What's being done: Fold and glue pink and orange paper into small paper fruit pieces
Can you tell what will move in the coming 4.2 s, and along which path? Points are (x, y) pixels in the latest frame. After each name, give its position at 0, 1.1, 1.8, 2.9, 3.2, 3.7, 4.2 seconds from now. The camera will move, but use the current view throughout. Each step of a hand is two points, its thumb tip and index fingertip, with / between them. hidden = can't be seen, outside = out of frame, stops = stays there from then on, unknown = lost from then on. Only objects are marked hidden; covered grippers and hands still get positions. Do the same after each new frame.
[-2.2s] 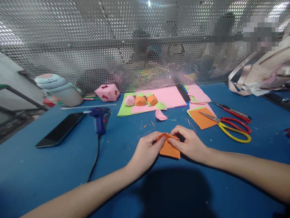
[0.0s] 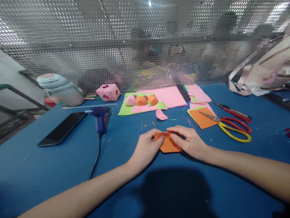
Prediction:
folded orange paper piece: (168, 144) (174, 155) (168, 141) (168, 142) (170, 144) (170, 146) (167, 144)
left hand: (165, 137)/(167, 138) (172, 141)/(175, 149) (166, 135)/(168, 135) (170, 138)/(169, 140) (170, 137)/(170, 142) (168, 137)/(172, 140) (164, 134)/(172, 135)
right hand: (172, 137)/(166, 133) (171, 141)/(169, 142) (173, 134)/(171, 138) (172, 138)/(171, 134) (173, 136)/(171, 136) stops

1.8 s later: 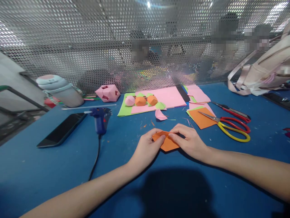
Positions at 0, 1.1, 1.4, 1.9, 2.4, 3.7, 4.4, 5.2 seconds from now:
left hand: (165, 135)/(167, 135) (169, 138)/(168, 140) (169, 138)/(169, 142) (167, 138)/(172, 140) (163, 134)/(171, 135) (164, 134)/(171, 132) (169, 139)/(166, 144) (165, 135)/(171, 136)

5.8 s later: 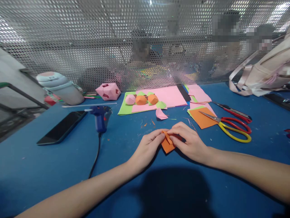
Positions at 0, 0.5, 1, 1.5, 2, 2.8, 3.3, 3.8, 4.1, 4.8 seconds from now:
folded orange paper piece: (167, 142) (167, 145) (168, 142) (167, 141) (167, 143) (170, 149) (165, 142) (168, 148) (171, 154) (164, 137)
left hand: (166, 133)/(173, 130) (167, 134)/(173, 132) (166, 134)/(171, 135) (172, 140)/(172, 137) (169, 139)/(170, 137) (171, 142)/(171, 147) (165, 137)/(166, 139) (167, 141)/(169, 144) (169, 146)/(170, 149) (164, 133)/(163, 135)
right hand: (173, 137)/(167, 135) (173, 138)/(167, 136) (172, 136)/(171, 138) (173, 135)/(174, 139) (171, 137)/(175, 140) (171, 140)/(170, 142) (172, 135)/(172, 140) (171, 139)/(169, 142) (170, 144)/(169, 145) (170, 138)/(171, 137)

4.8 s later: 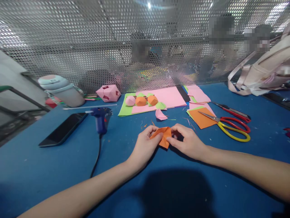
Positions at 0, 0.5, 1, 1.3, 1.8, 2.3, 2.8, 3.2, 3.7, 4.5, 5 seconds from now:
folded orange paper piece: (164, 137) (168, 139) (167, 139) (167, 138) (168, 140) (168, 141) (166, 142) (165, 148) (169, 154) (166, 144) (167, 146)
left hand: (164, 134)/(162, 135) (165, 131)/(172, 131) (163, 129)/(172, 131) (164, 130)/(171, 131) (165, 130)/(172, 130) (163, 131)/(169, 133) (163, 130)/(168, 133) (165, 131)/(165, 134) (171, 148)/(172, 136) (163, 135)/(164, 137) (164, 135)/(165, 137)
right hand: (169, 138)/(170, 137) (174, 132)/(169, 130) (173, 131)/(169, 131) (173, 132)/(171, 135) (173, 132)/(170, 135) (172, 133)/(168, 135) (173, 132)/(169, 139) (171, 136)/(169, 137) (172, 135)/(170, 137) (172, 136)/(170, 138) (171, 136)/(169, 142)

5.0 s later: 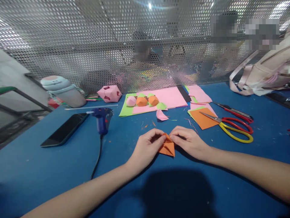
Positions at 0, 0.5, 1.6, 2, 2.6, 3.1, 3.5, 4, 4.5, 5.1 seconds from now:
left hand: (165, 136)/(166, 138) (166, 137)/(167, 138) (168, 138)/(170, 140) (169, 139)/(171, 140) (167, 137)/(171, 138) (166, 134)/(173, 135) (167, 136)/(172, 136) (167, 136)/(173, 138) (168, 137)/(172, 140) (168, 138)/(169, 143)

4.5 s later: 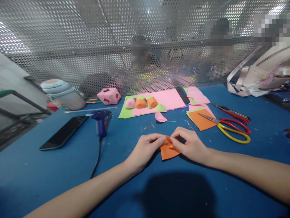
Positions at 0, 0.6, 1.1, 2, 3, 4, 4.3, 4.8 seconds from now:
left hand: (167, 139)/(170, 141) (166, 139)/(168, 145) (164, 137)/(166, 140) (164, 138)/(164, 140) stops
right hand: (173, 139)/(173, 144) (171, 140)/(172, 145) (169, 142)/(170, 145) (168, 146)/(167, 135) (170, 141)/(164, 141) (169, 145)/(167, 146) (169, 146)/(170, 150) (169, 147)/(170, 148)

